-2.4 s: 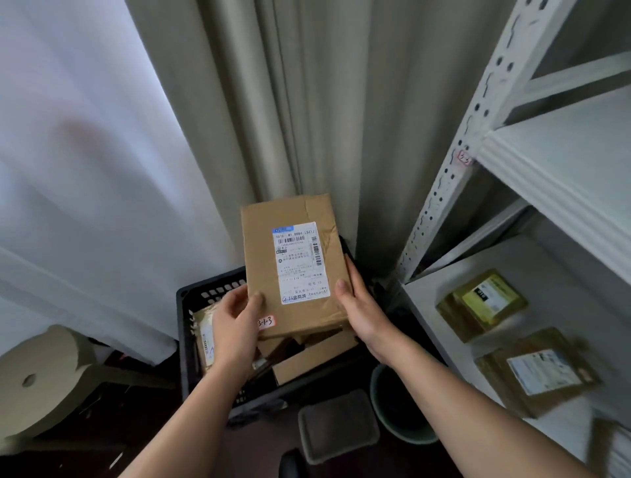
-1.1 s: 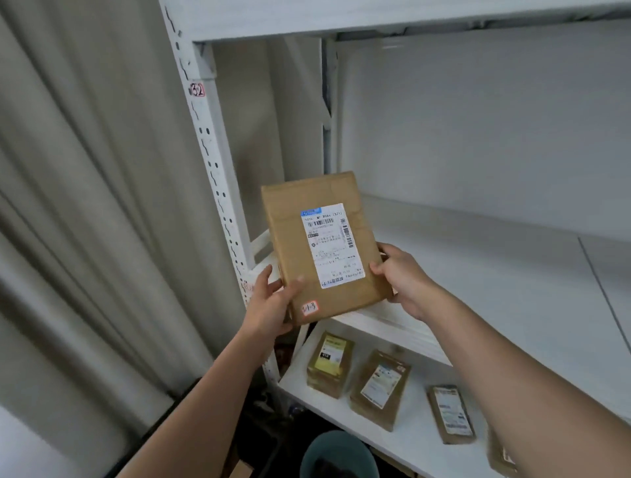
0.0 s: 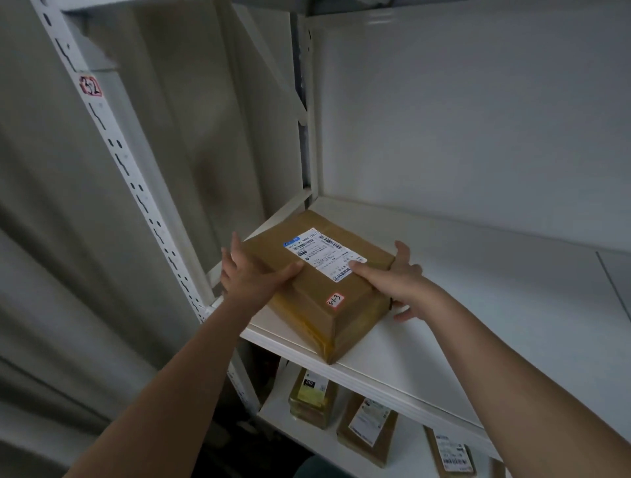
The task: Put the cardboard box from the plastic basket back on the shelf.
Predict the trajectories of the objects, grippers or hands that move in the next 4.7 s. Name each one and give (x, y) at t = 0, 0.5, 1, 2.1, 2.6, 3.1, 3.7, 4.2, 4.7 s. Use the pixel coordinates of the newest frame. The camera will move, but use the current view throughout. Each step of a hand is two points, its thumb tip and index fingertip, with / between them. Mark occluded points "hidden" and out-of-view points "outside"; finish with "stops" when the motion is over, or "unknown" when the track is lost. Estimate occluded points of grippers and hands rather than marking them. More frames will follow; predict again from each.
large cardboard box with yellow tape: (317, 281) (323, 264) (329, 262) (317, 266) stops
left hand: (302, 258)/(237, 233) (251, 245)/(239, 249) (250, 249)/(240, 247) (259, 251)/(256, 260) (222, 272)/(229, 277) (72, 448)/(70, 461) outside outside outside
right hand: (349, 260)/(395, 243) (383, 240)/(403, 236) (345, 246)/(379, 236) (340, 251)/(355, 228) (363, 254)/(363, 243) (141, 408)/(125, 431) outside outside outside

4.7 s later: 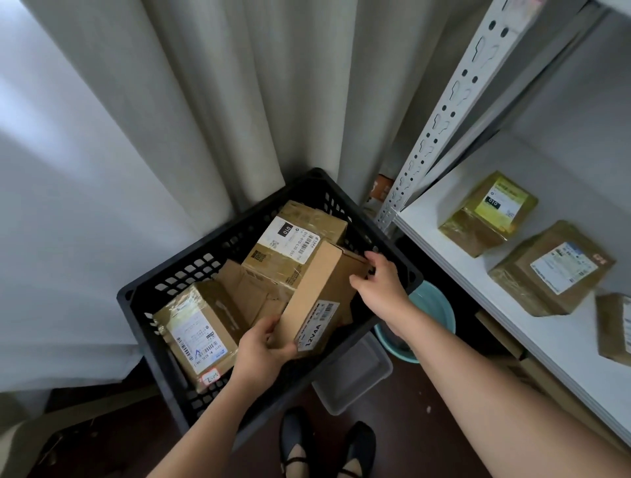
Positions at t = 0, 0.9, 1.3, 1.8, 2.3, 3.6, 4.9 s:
flat cardboard box labeled 12V4A: (320, 299) (339, 235) (360, 233) (397, 248) hidden hidden hidden
tape-wrapped cardboard box with black and white label: (293, 246) (283, 252) (290, 251) (263, 266) (499, 469) hidden outside
left hand: (297, 340)/(286, 315) (285, 259)/(283, 274) (292, 257)/(269, 278) (253, 288)/(249, 293) outside/(395, 425) unknown
right hand: (350, 273)/(365, 248) (360, 269)/(377, 251) (376, 270)/(393, 257) (409, 293)/(435, 257) outside unknown

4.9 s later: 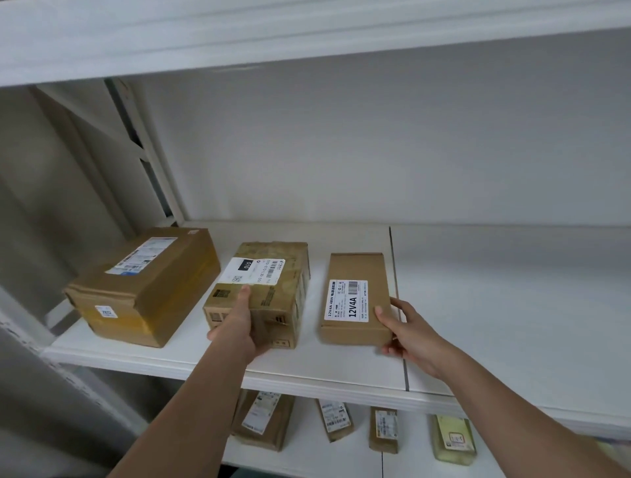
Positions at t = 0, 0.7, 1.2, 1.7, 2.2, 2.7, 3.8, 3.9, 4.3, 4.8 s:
flat cardboard box labeled 12V4A: (356, 298) (381, 311) (376, 313) (362, 278) (379, 291) (377, 311) (380, 304) stops
left hand: (253, 284)/(235, 316) (348, 334)/(350, 332) (359, 334)/(354, 325) (365, 289)/(368, 299) (367, 308)/(351, 307) (345, 331)/(346, 316) (369, 325)/(357, 322) (369, 327)/(355, 325) (368, 332)/(358, 327) (262, 278)/(254, 264)
right hand: (373, 307)/(383, 297) (401, 317)/(409, 311) (394, 324)/(402, 311) (401, 286)/(411, 277) (402, 295)/(394, 295) (404, 304)/(417, 303) (401, 331)/(399, 298) (402, 332)/(401, 299) (408, 338)/(411, 305) (357, 289)/(343, 298)

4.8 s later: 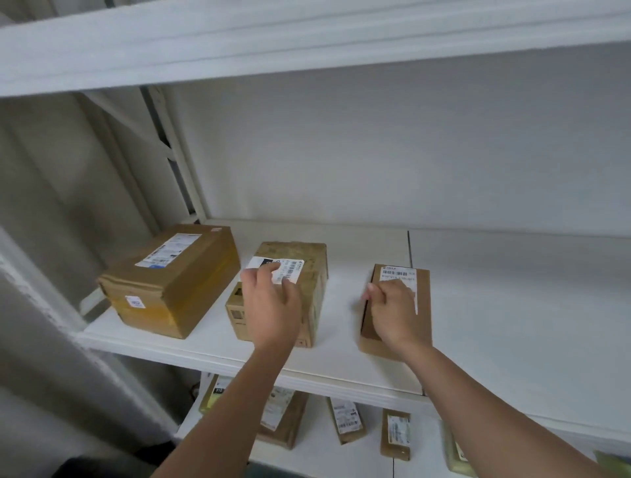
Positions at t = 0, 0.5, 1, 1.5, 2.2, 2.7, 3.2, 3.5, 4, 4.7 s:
left hand: (283, 276)/(276, 262) (242, 295)/(244, 300) (239, 290)/(213, 301) (357, 311)/(367, 300) (290, 340)/(310, 335) outside outside outside outside outside
right hand: (376, 291)/(361, 299) (289, 295)/(316, 268) (308, 286)/(329, 267) (397, 316)/(415, 297) (376, 293)/(364, 277) (104, 421)/(117, 441) outside outside outside outside

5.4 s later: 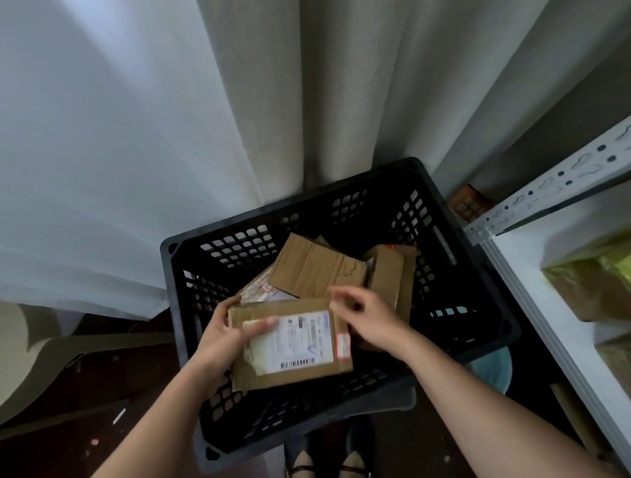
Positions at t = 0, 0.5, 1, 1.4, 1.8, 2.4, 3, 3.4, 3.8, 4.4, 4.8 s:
small taped cardboard box with red sticker and check-marked label: (291, 342) (270, 295) (259, 299) (255, 301) (255, 295) (252, 299) (257, 292) (273, 305) (266, 306) (262, 300) (271, 283)
small creased brown box with white label: (315, 269) (329, 277) (309, 284) (301, 285) (301, 285) (304, 290) (311, 276) (328, 265) (336, 270) (327, 271) (352, 265)
left hand: (280, 322)/(246, 296) (254, 300)/(231, 318) (247, 306)/(246, 313) (243, 314)/(242, 325) (244, 314)/(225, 334) (248, 311)/(212, 340) (245, 312)/(223, 333) (265, 312)/(238, 352) (262, 316)/(236, 350) (258, 308)/(237, 338) (266, 298)/(238, 327)
right hand: (329, 303)/(324, 287) (348, 278)/(368, 251) (316, 299)/(339, 285) (320, 316)/(328, 305) (297, 312)/(312, 307) (336, 300)/(340, 289) (314, 299)/(329, 285) (329, 302)/(338, 294) (333, 291)/(344, 304) (336, 286)/(351, 284) (362, 283)/(385, 268)

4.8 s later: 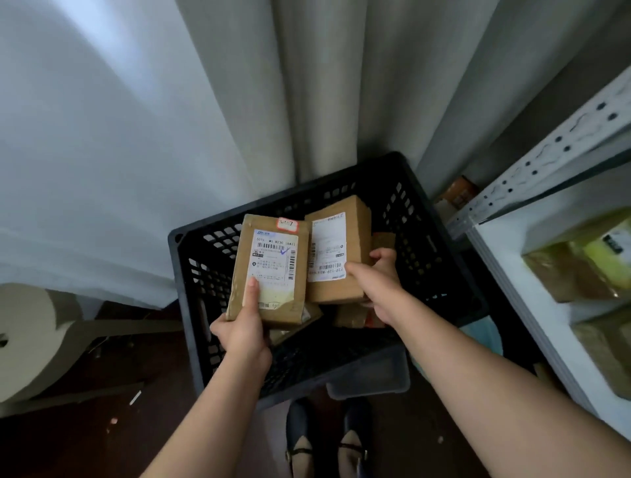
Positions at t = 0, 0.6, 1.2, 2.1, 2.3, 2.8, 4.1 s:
small taped cardboard box with red sticker and check-marked label: (269, 270) (256, 335) hidden hidden hidden hidden hidden
small creased brown box with white label: (336, 249) (528, 422) hidden hidden hidden hidden hidden
left hand: (259, 278)/(236, 305) (212, 377)/(190, 375) unknown
right hand: (345, 265)/(368, 253) (611, 456)/(611, 365) unknown

